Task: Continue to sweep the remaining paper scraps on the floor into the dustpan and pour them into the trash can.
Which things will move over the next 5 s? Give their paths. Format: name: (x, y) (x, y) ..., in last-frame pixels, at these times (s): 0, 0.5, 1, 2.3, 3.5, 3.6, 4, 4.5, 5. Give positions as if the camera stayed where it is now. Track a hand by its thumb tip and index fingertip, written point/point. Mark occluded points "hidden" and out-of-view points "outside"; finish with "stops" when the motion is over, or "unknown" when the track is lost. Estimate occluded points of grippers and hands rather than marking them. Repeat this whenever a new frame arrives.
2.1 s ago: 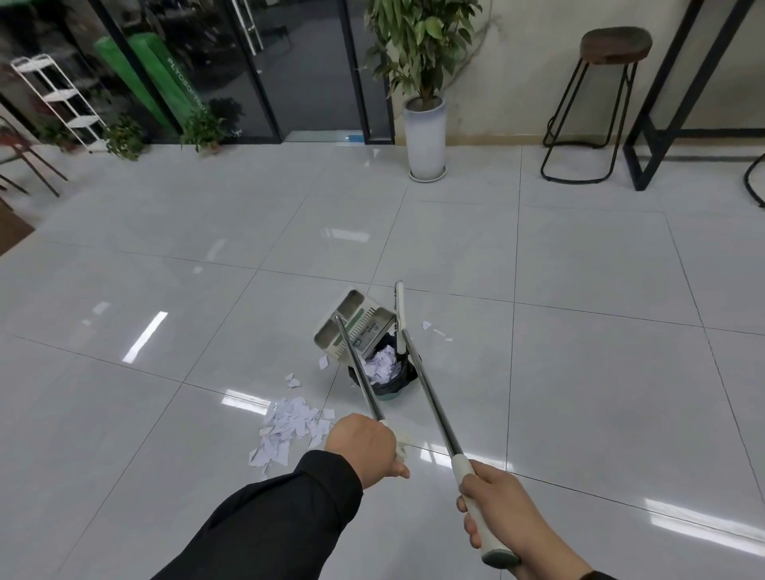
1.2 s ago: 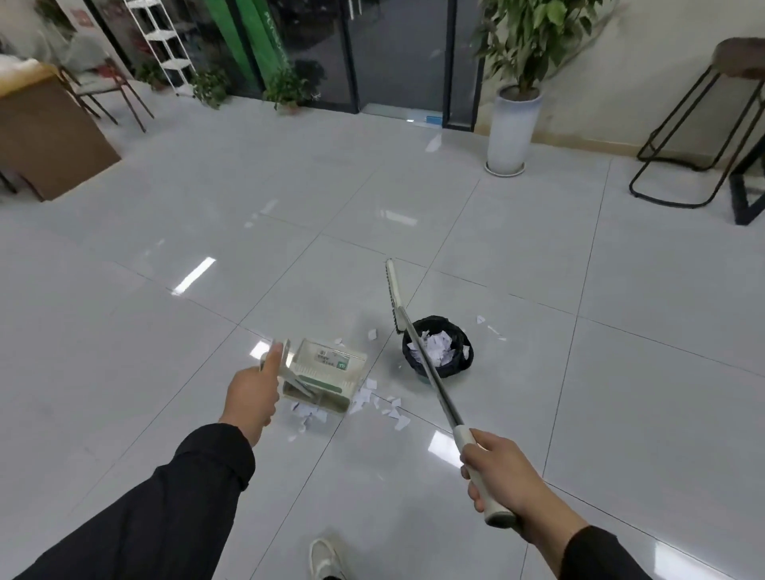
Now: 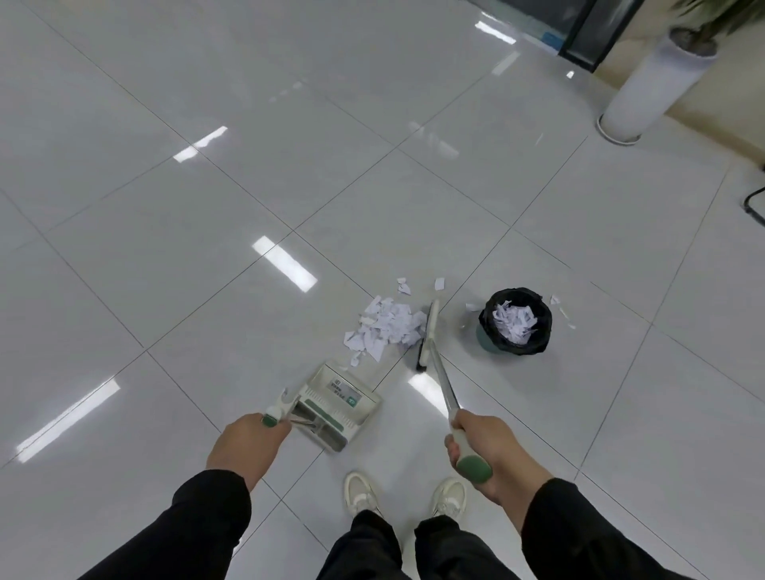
long-handled broom with green tip: (443, 383) (382, 392) (453, 357) (481, 293) (488, 324) (495, 332) (613, 379) outside (753, 519)
long-handled white and green dustpan: (333, 407) (283, 429) (333, 419) (406, 268) (393, 288) (401, 290) (494, 296) (647, 330) (672, 350)
pile of white paper scraps: (386, 325) (386, 325) (415, 310) (436, 250) (404, 282) (412, 284) (512, 293) (667, 346) (676, 385)
left hand: (281, 423)/(269, 448) (253, 440)/(232, 484) (282, 424)/(265, 474) (404, 267)/(390, 284) (362, 288)/(347, 319) (366, 287)/(349, 321) (441, 323)/(423, 333) (561, 365)/(551, 373) (589, 410)/(573, 402)
right hand: (452, 426)/(447, 426) (423, 437)/(418, 440) (503, 378)/(500, 383) (507, 347)/(501, 350) (522, 401)/(514, 410) (530, 412)/(521, 420) (645, 478)/(623, 471) outside outside

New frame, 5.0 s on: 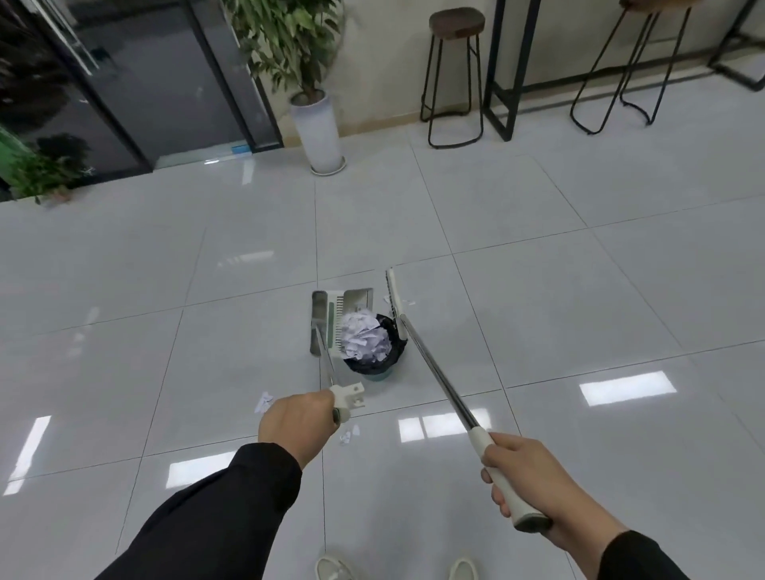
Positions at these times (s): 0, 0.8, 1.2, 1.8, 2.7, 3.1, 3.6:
long-handled broom with green tip: (440, 378) (450, 374) (420, 379) (256, 428) (124, 478) (112, 445) (85, 443)
long-handled white and green dustpan: (338, 321) (347, 298) (320, 295) (168, 424) (72, 480) (80, 445) (77, 442)
left hand: (332, 406)/(320, 411) (299, 442)/(310, 423) (267, 448)/(271, 429) (120, 449)/(105, 474) (27, 502)/(10, 520) (51, 447)/(48, 462) (64, 449)/(53, 465)
right hand: (488, 466)/(477, 463) (495, 476)/(488, 478) (463, 482)/(458, 487) (290, 516)/(288, 516) (109, 528)/(107, 531) (106, 486)/(103, 491) (91, 477)/(91, 484)

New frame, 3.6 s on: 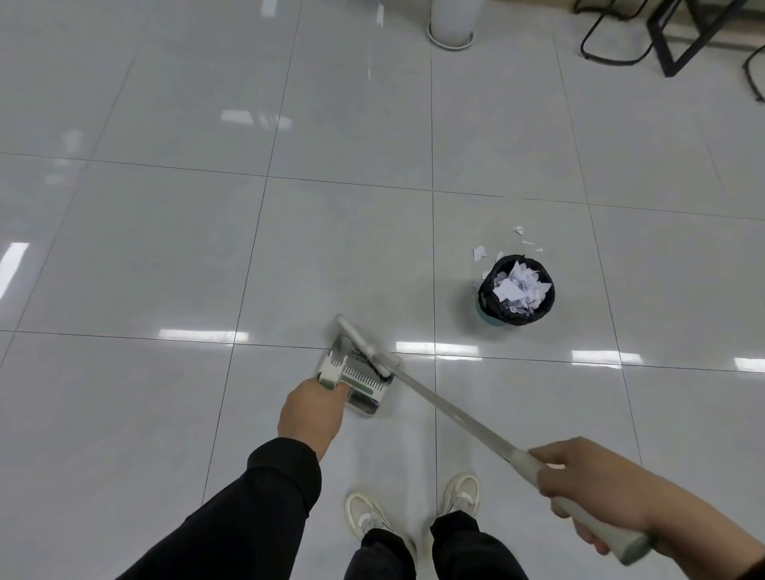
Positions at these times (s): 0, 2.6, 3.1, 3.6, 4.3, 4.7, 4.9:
long-handled broom with green tip: (454, 413) (493, 95) (519, 91) (493, 102) (468, 101) (461, 39) outside
long-handled white and green dustpan: (357, 379) (480, 71) (476, 65) (475, 64) (474, 24) (483, 6) (478, 3)
left hand: (339, 384)/(336, 405) (470, 52)/(452, 48) (462, 44)/(445, 39) (458, 42)/(440, 37) outside outside outside
right hand: (551, 490)/(531, 492) (457, 105)/(454, 98) (486, 115)/(485, 107) (472, 116)/(468, 122) (418, 96)/(415, 99) (420, 26)/(410, 25) outside

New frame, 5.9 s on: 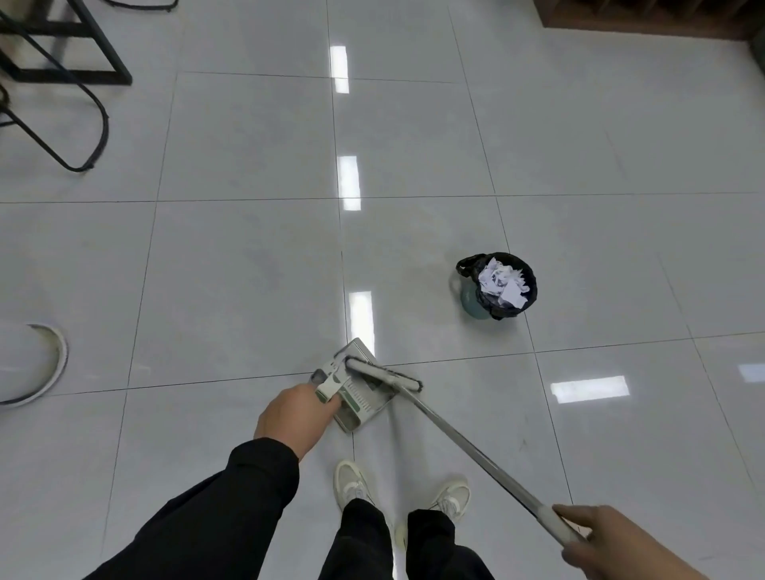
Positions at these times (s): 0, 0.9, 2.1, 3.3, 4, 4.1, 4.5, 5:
long-handled broom with green tip: (466, 446) (610, 454) (601, 466) (746, 467) (764, 437) (758, 435) outside outside
long-handled white and green dustpan: (355, 387) (449, 415) (454, 419) (637, 340) (728, 297) (733, 293) (747, 307) (754, 304)
left hand: (333, 388)/(319, 398) (401, 461)/(386, 476) (453, 432)/(450, 455) (613, 396)/(575, 425) (674, 364)/(659, 369) (649, 385)/(673, 389) (652, 388)/(690, 407) (672, 387)/(680, 398)
right hand: (558, 542)/(535, 514) (704, 543)/(703, 548) (731, 540)/(705, 527) outside outside outside outside outside

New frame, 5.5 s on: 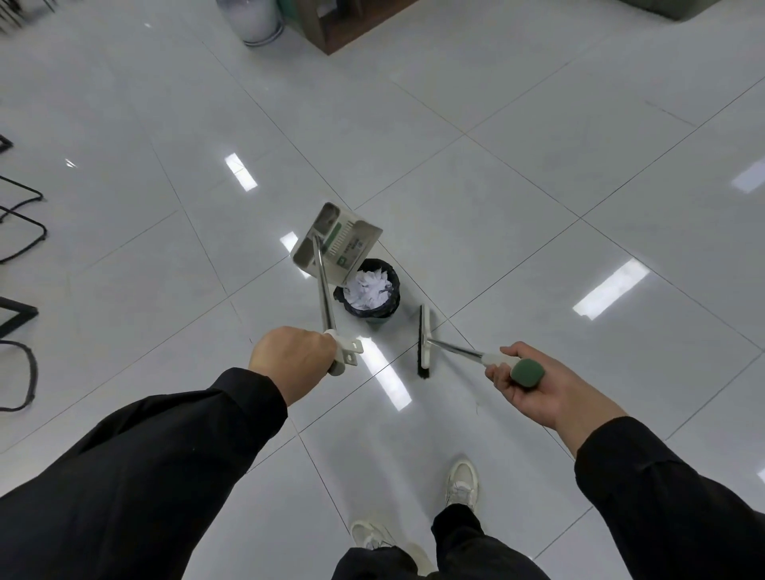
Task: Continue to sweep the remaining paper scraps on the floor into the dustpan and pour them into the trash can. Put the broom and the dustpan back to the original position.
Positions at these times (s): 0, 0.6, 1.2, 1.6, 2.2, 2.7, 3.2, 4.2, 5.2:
long-handled broom with green tip: (459, 350) (516, 395) (438, 556) (471, 532) outside (424, 539) (438, 453) (489, 381) (320, 379)
long-handled white and green dustpan: (336, 244) (296, 327) (280, 530) (319, 530) (321, 522) (291, 545) (252, 472) (365, 258) (207, 444)
left hand: (322, 351)/(313, 357) (258, 346)/(239, 366) (220, 529)/(210, 549) (270, 536)/(256, 560) (282, 519)/(268, 542) (255, 554)/outside (201, 495)/(204, 538) (372, 370)/(374, 374) (144, 453)/(144, 469)
right hand: (497, 352)/(494, 359) (556, 463)/(554, 452) outside outside outside outside (463, 512)/(463, 499) (519, 414)/(513, 412) (256, 307)/(274, 339)

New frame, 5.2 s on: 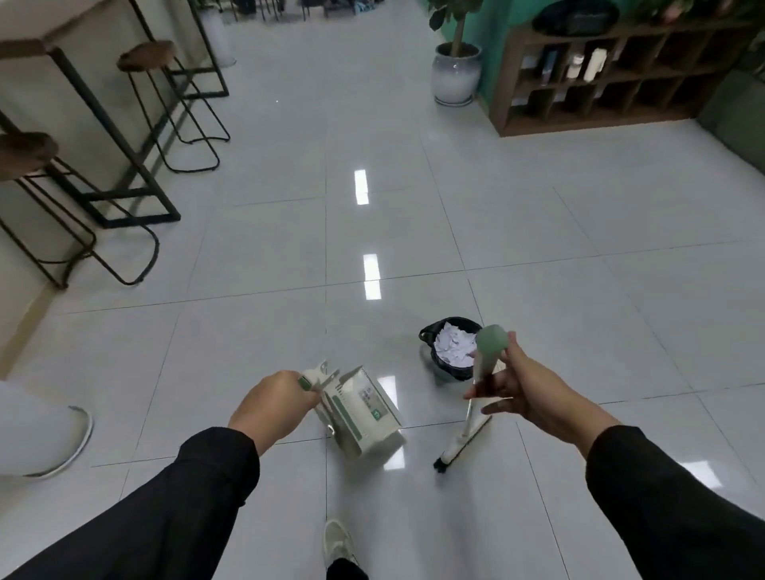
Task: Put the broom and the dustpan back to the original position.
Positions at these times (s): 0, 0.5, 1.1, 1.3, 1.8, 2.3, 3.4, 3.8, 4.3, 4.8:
long-handled broom with green tip: (471, 413) (331, 325) (293, 236) (309, 195) (339, 154) (364, 183) (412, 194) (413, 194) (413, 194) (422, 225)
long-handled white and green dustpan: (360, 411) (318, 411) (305, 354) (314, 330) (336, 282) (361, 264) (421, 278) (420, 299) (420, 299) (413, 299)
small trash can with black bag: (455, 347) (455, 347) (455, 347) (455, 347) (455, 347) (455, 347) (455, 347) (455, 347) (458, 350) (470, 325)
left hand: (313, 390)/(303, 402) (275, 332)/(256, 337) (287, 266)/(266, 269) (302, 239)/(279, 239) (333, 180)/(310, 178) (351, 172)/(337, 183) (410, 193)/(409, 200) (401, 255)/(400, 251) (411, 287)/(408, 291) (413, 279)/(410, 283)
right hand: (502, 331)/(469, 359) (301, 256)/(313, 266) (255, 153)/(275, 184) (281, 100)/(298, 127) (323, 63)/(331, 89) (350, 124)/(361, 123) (427, 304)/(428, 311) (429, 322)/(427, 323) (438, 351)/(436, 353) (449, 329)/(450, 331)

